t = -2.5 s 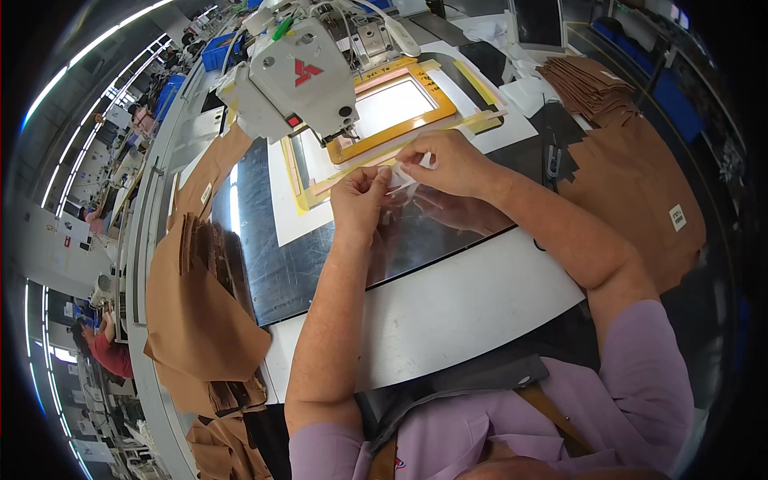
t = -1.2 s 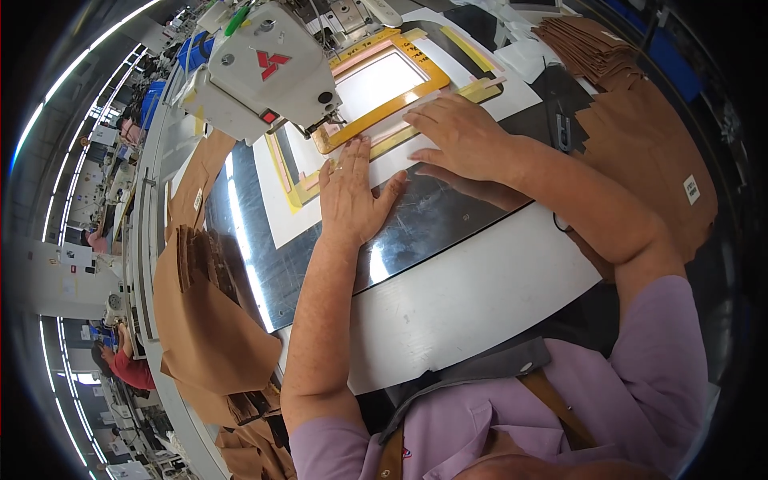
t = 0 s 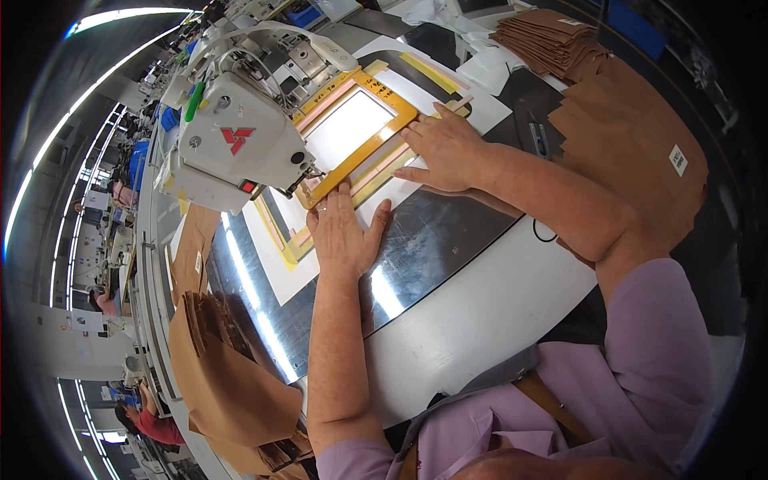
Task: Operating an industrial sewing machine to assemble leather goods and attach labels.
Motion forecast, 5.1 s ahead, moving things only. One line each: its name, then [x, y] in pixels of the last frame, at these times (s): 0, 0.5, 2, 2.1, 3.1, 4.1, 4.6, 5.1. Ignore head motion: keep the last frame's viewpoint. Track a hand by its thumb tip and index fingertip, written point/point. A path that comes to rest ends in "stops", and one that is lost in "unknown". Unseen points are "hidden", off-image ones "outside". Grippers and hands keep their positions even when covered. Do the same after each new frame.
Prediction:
brown leather panel: [228, 390] [228, 390] [220, 411] [222, 413] [427, 337] [454, 359] [458, 354] [464, 357]
left hand: [386, 203]/[339, 180] [388, 202]/[341, 177] [274, 411]/[232, 370] [278, 416]/[239, 373] [463, 366]/[433, 315] [324, 342]/[321, 333] [351, 401]/[366, 396] [384, 370]/[365, 363]
right hand: [399, 171]/[409, 131] [397, 174]/[399, 127] [411, 122]/[426, 87] [411, 122]/[426, 87] [408, 174]/[395, 206] [477, 274]/[461, 249] [452, 288]/[442, 270] [460, 286]/[463, 280]

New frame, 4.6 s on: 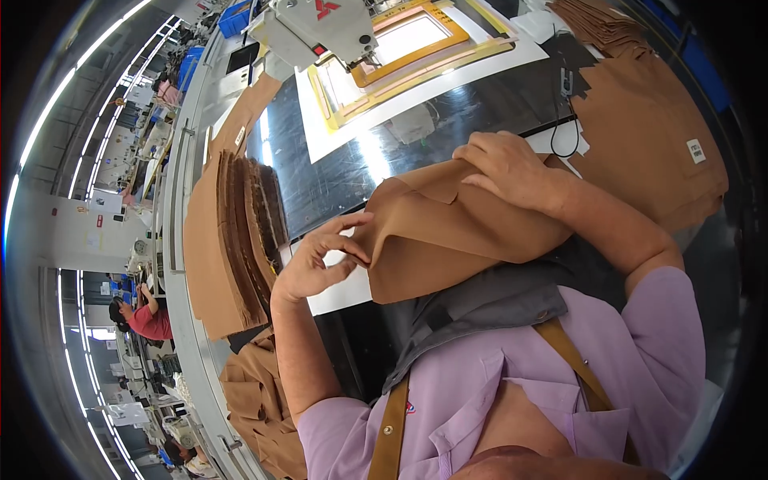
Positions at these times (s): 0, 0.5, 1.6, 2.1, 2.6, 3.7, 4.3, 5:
brown leather panel: [462, 230] [469, 236] [468, 201] [449, 177] [447, 143] [458, 146] [451, 134] [410, 87]
left hand: [350, 262]/[365, 258] [388, 250]/[372, 241] [383, 147]/[379, 139] [353, 118]/[349, 122] [342, 89]/[335, 91] [349, 108]/[348, 99] [335, 87]/[329, 79] [331, 81]/[323, 72]
right hand: [469, 182]/[463, 161] [476, 162]/[479, 158] [449, 132]/[438, 96] [480, 67]/[488, 70] [455, 31]/[463, 32] [459, 35]/[464, 37] [448, 24]/[454, 25] outside

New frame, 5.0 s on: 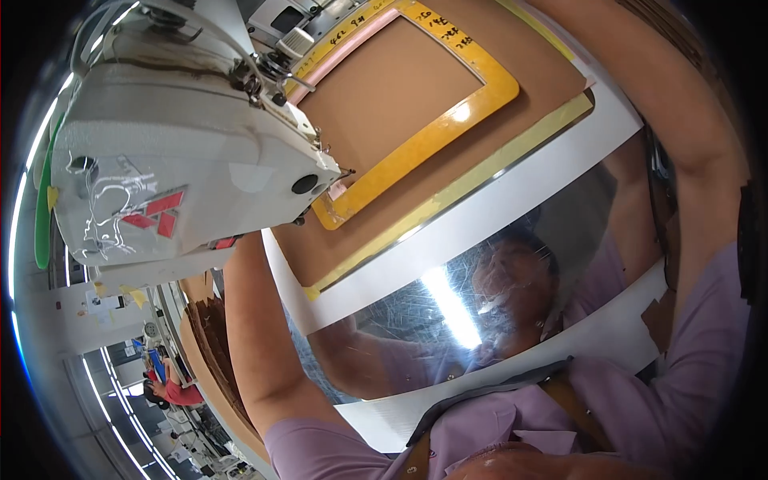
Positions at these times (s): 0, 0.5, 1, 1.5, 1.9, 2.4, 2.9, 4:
brown leather panel: [402, 126] [408, 109] stops
left hand: [283, 167]/[267, 152] [381, 244]/[315, 202] [388, 238]/[317, 195] [366, 287]/[314, 241] [367, 286]/[323, 247] [341, 290]/[309, 256] [343, 286]/[314, 251] [319, 267]/[306, 248]
right hand: outside [562, 102]/[536, 44] [557, 92]/[537, 27] [568, 107]/[540, 50] [575, 93]/[554, 61] [568, 87]/[557, 64] [582, 87]/[584, 83] [552, 93]/[539, 52]

